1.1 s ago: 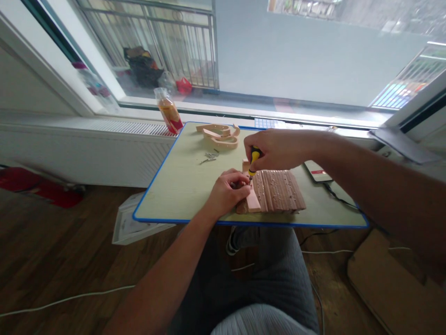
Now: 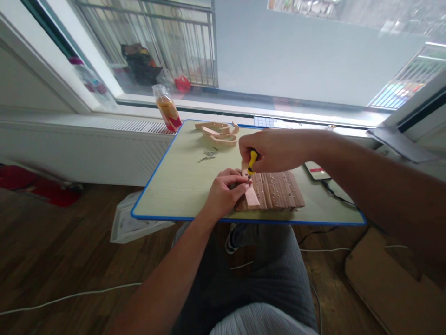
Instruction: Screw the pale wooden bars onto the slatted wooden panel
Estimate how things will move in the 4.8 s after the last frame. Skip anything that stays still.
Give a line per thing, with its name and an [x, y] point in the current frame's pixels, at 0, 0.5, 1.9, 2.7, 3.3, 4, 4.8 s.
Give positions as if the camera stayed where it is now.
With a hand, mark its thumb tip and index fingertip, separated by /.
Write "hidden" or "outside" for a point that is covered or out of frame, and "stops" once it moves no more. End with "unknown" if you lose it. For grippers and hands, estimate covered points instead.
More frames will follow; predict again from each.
yellow and black screwdriver: [252, 162] [253, 163] [250, 163] [258, 147] [265, 144] [258, 139] [258, 137]
slatted wooden panel: [270, 190] [270, 190] [270, 190] [275, 180] [270, 161] stops
straight pale wooden bar: [250, 188] [250, 188] [250, 188] [254, 172] [256, 169] [253, 166] [253, 161]
left hand: [248, 184]/[252, 183] [248, 184]/[252, 183] [245, 183]/[251, 181] [250, 165]/[255, 168] [261, 169]/[260, 167] [256, 164]/[254, 159] [256, 154]/[254, 153]
right hand: [256, 169]/[249, 164] [256, 170]/[249, 167] [252, 168]/[244, 162] [250, 147]/[254, 144] [269, 147]/[264, 146] [263, 140]/[255, 143] [250, 137]/[262, 133]

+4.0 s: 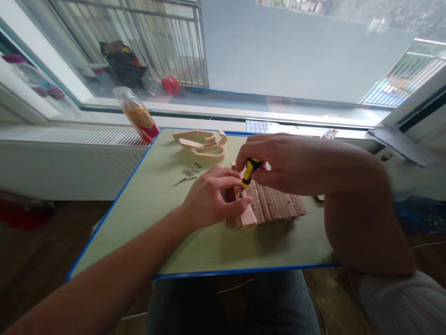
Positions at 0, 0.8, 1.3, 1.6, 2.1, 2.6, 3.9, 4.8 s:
left hand: [248, 200]/[245, 190] [248, 189]/[245, 184] [247, 187]/[250, 182] [245, 187]/[250, 178] [247, 188]/[249, 187] [247, 188]/[252, 179] [246, 190]/[248, 178] [243, 188]/[247, 179]
right hand: [257, 177]/[244, 179] [236, 170]/[254, 161] [262, 160]/[246, 164] [251, 162]/[251, 162] [245, 167]/[244, 155] [250, 164]/[248, 168] [235, 163]/[255, 160] [248, 161]/[248, 163]

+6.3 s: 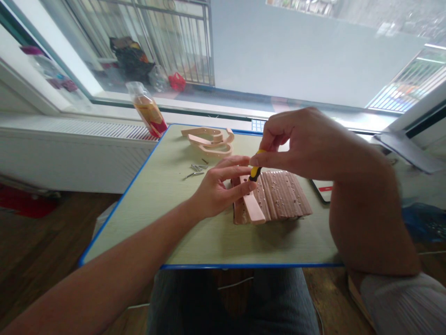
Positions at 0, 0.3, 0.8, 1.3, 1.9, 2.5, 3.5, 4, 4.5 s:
right hand: [245, 161]/[269, 160] [249, 161]/[269, 159] [261, 163]/[255, 162] [248, 162]/[269, 162] [260, 162]/[252, 160] [250, 160]/[263, 160] [256, 162]/[255, 163] [248, 160]/[271, 157] [257, 161]/[249, 162]

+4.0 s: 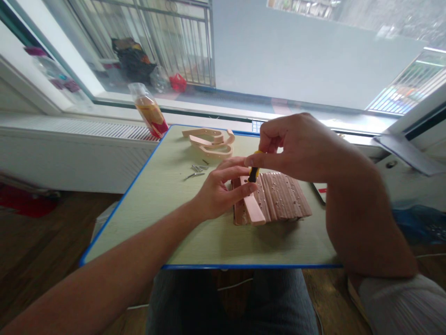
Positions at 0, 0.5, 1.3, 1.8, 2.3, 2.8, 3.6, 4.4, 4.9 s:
right hand: [248, 161]/[271, 158] [257, 162]/[250, 162] [251, 159]/[275, 160] [261, 164]/[254, 162] [256, 161]/[267, 160] [252, 162]/[271, 159] [256, 161]/[270, 159] [254, 161]/[259, 162] [246, 165]/[262, 163]

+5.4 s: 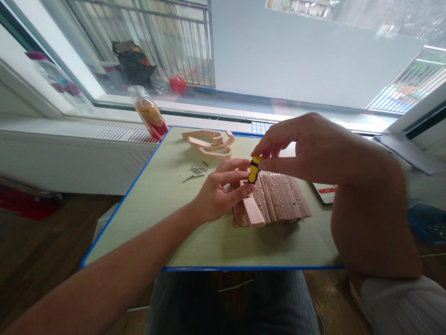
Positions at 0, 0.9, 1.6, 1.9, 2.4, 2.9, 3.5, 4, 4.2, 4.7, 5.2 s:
right hand: [261, 163]/[259, 166] [263, 161]/[252, 162] [251, 163]/[270, 161] [253, 165]/[250, 160] [257, 162]/[259, 163] [250, 164]/[270, 161] [257, 165]/[253, 160] [265, 162]/[260, 163] [264, 163]/[264, 162] [259, 163]/[268, 161] [252, 158]/[268, 162]

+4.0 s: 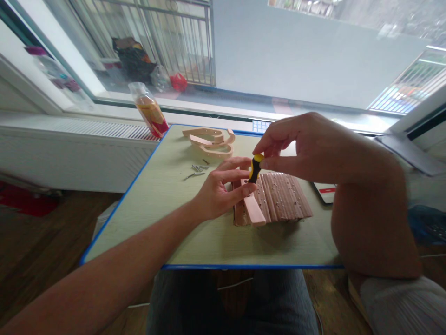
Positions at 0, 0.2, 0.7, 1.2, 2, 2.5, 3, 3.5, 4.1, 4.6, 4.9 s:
right hand: [265, 162]/[260, 163] [264, 162]/[264, 161] [259, 162]/[268, 160] [252, 157]/[268, 161] [263, 164]/[256, 165] [255, 164]/[279, 162] [262, 168]/[251, 163] [256, 167]/[270, 165] [263, 172]/[249, 169] [256, 170]/[270, 167] [252, 169]/[273, 167]

